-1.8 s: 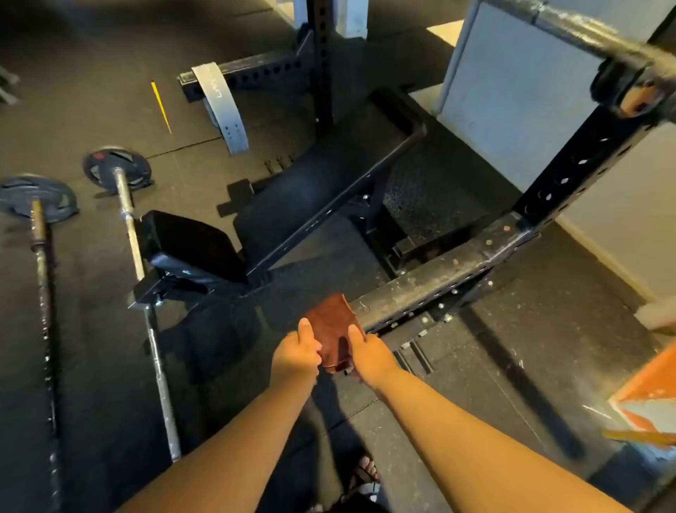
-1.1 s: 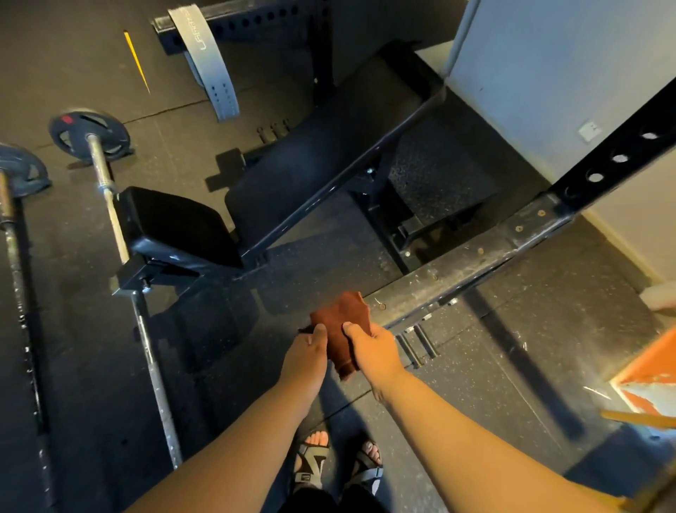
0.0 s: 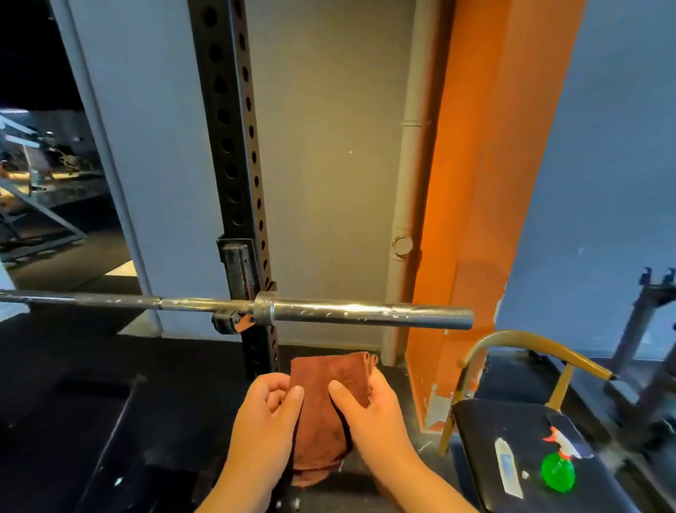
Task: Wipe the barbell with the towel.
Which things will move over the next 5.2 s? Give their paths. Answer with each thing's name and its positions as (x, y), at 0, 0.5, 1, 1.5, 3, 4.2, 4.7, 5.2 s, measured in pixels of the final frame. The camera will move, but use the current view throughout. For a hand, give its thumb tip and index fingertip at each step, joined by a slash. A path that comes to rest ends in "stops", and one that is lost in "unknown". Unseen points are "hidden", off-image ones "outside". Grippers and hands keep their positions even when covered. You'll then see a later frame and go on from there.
brown towel: (324, 413) (395, 338) (401, 305) (396, 306) (400, 305) (426, 317) (404, 317) (398, 317)
left hand: (298, 384)/(298, 382) (373, 321)/(390, 316) (393, 305)/(404, 293) (393, 343)/(406, 313) (395, 306)/(396, 287) (389, 312)/(396, 290) (381, 306)/(382, 287) (381, 307)/(381, 286)
right hand: (334, 382)/(337, 367) (410, 318)/(406, 310) (401, 300)/(397, 284) (411, 315)/(401, 312) (403, 303)/(404, 295) (434, 299)/(435, 295) (410, 301)/(413, 297) (405, 305)/(410, 297)

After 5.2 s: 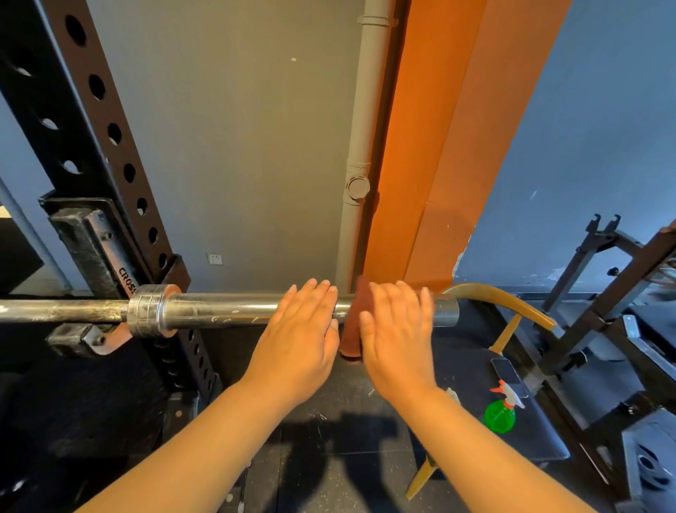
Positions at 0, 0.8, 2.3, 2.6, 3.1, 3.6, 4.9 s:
brown towel: (359, 320) (355, 326) (342, 313) (353, 321) (297, 307) (295, 319) (257, 315)
left hand: (336, 315)/(336, 278) (325, 316)/(319, 274) (333, 322)/(319, 278) (322, 317)/(316, 277) (293, 328)/(288, 287) (284, 316)/(280, 282) (250, 320)/(242, 288)
right hand: (370, 307)/(376, 288) (370, 303)/(373, 287) (351, 314)/(353, 289) (369, 311)/(374, 286) (303, 334)/(303, 290) (330, 304)/(328, 278) (333, 308)/(333, 289)

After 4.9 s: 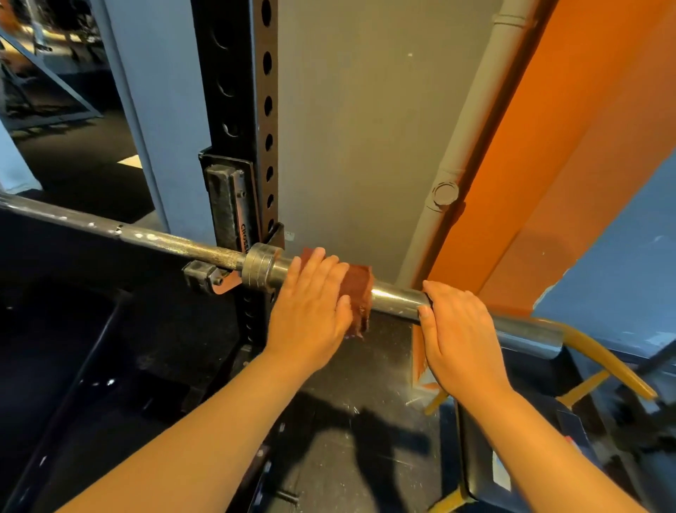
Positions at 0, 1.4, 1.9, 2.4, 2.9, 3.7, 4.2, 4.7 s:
brown towel: (349, 293) (391, 300) (430, 315) (498, 325) (518, 331) (467, 321) (468, 320) (400, 299)
left hand: (343, 296)/(339, 265) (400, 298)/(382, 272) (440, 314)/(424, 286) (504, 320)/(485, 304) (520, 318)/(501, 313) (460, 320)/(449, 294) (463, 310)/(467, 286) (359, 300)/(354, 267)
right hand: (425, 305)/(425, 287) (472, 313)/(470, 296) (491, 322)/(495, 300) (534, 325)/(520, 303) (547, 331)/(540, 305) (499, 328)/(496, 297) (473, 323)/(471, 286) (401, 319)/(416, 283)

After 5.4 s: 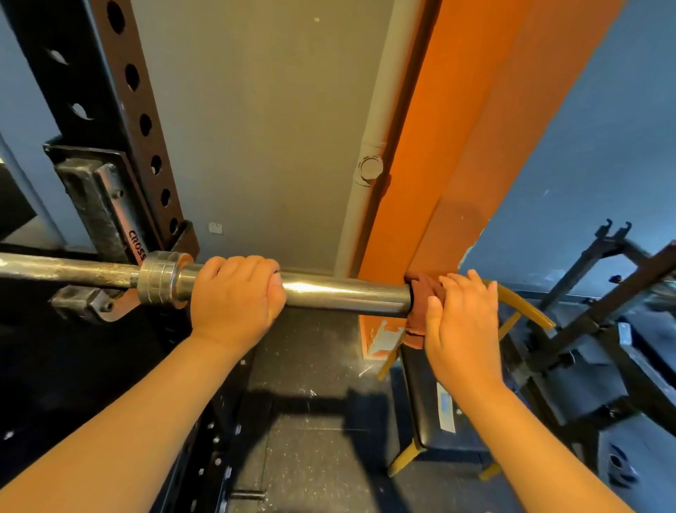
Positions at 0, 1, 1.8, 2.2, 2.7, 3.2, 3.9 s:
brown towel: (428, 307) (301, 303) (211, 295) (354, 305) (394, 310) (398, 312) (292, 298)
left hand: (272, 273)/(267, 276) (192, 328)/(187, 265) (184, 278)/(181, 245) (186, 278)/(186, 249) (186, 284)/(189, 280) (193, 262)/(194, 264) (198, 252)/(195, 267)
right hand: (438, 295)/(442, 281) (308, 294)/(326, 263) (216, 286)/(233, 259) (361, 296)/(374, 274) (409, 299)/(408, 283) (420, 301)/(421, 283) (293, 291)/(314, 265)

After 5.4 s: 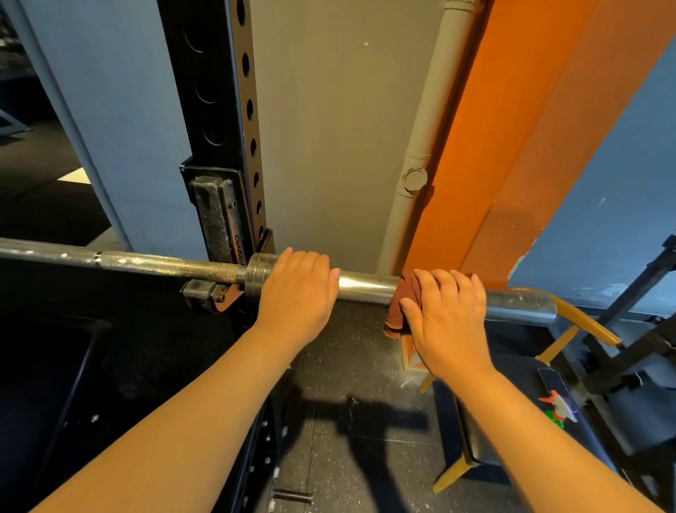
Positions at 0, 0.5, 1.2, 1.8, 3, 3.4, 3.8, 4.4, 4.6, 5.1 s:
brown towel: (408, 300) (412, 300) (501, 303) (475, 306) (433, 295) (376, 293) (448, 300) (401, 297) (372, 292) (311, 274)
left hand: (333, 267)/(321, 276) (337, 275)/(326, 279) (332, 275)/(325, 283) (326, 279)/(318, 285) (336, 259)/(326, 256) (337, 259)/(327, 245) (339, 262)/(327, 247) (338, 266)/(328, 258) (304, 290)/(298, 262) (276, 301)/(262, 265)
right hand: (408, 298)/(421, 276) (413, 297)/(422, 275) (502, 296)/(500, 287) (479, 302)/(478, 282) (433, 289)/(440, 278) (375, 297)/(381, 268) (454, 296)/(454, 278) (407, 291)/(408, 273) (367, 286)/(379, 269) (284, 285)/(282, 263)

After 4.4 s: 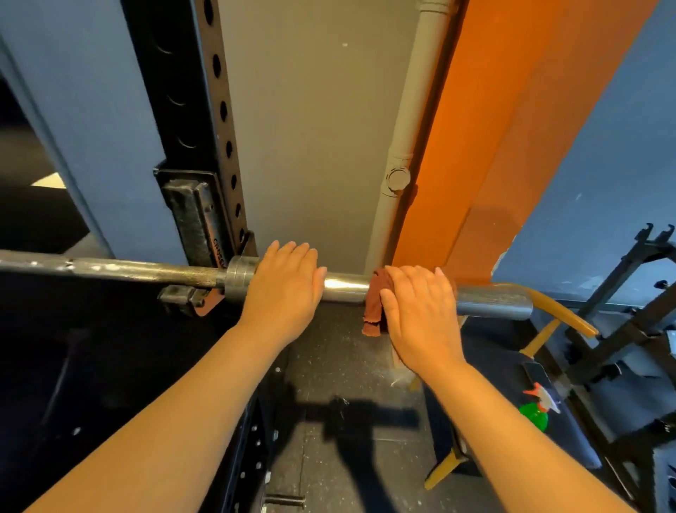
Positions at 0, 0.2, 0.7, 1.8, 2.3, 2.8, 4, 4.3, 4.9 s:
brown towel: (382, 296) (353, 292) (292, 276) (283, 289) (251, 273) (157, 254) (95, 271) (97, 273) (75, 271)
left hand: (319, 267)/(310, 259) (285, 292)/(278, 265) (255, 304)/(242, 268) (235, 315)/(224, 275) (170, 334)/(161, 290) (61, 390)/(70, 337) (22, 271)/(24, 244) (5, 265)/(19, 237) outside
right hand: (388, 290)/(389, 272) (348, 286)/(360, 269) (265, 288)/(262, 266) (291, 298)/(281, 258) (240, 304)/(216, 267) (169, 249)/(161, 246) (75, 269)/(105, 268) (89, 262)/(122, 268) (57, 270)/(82, 255)

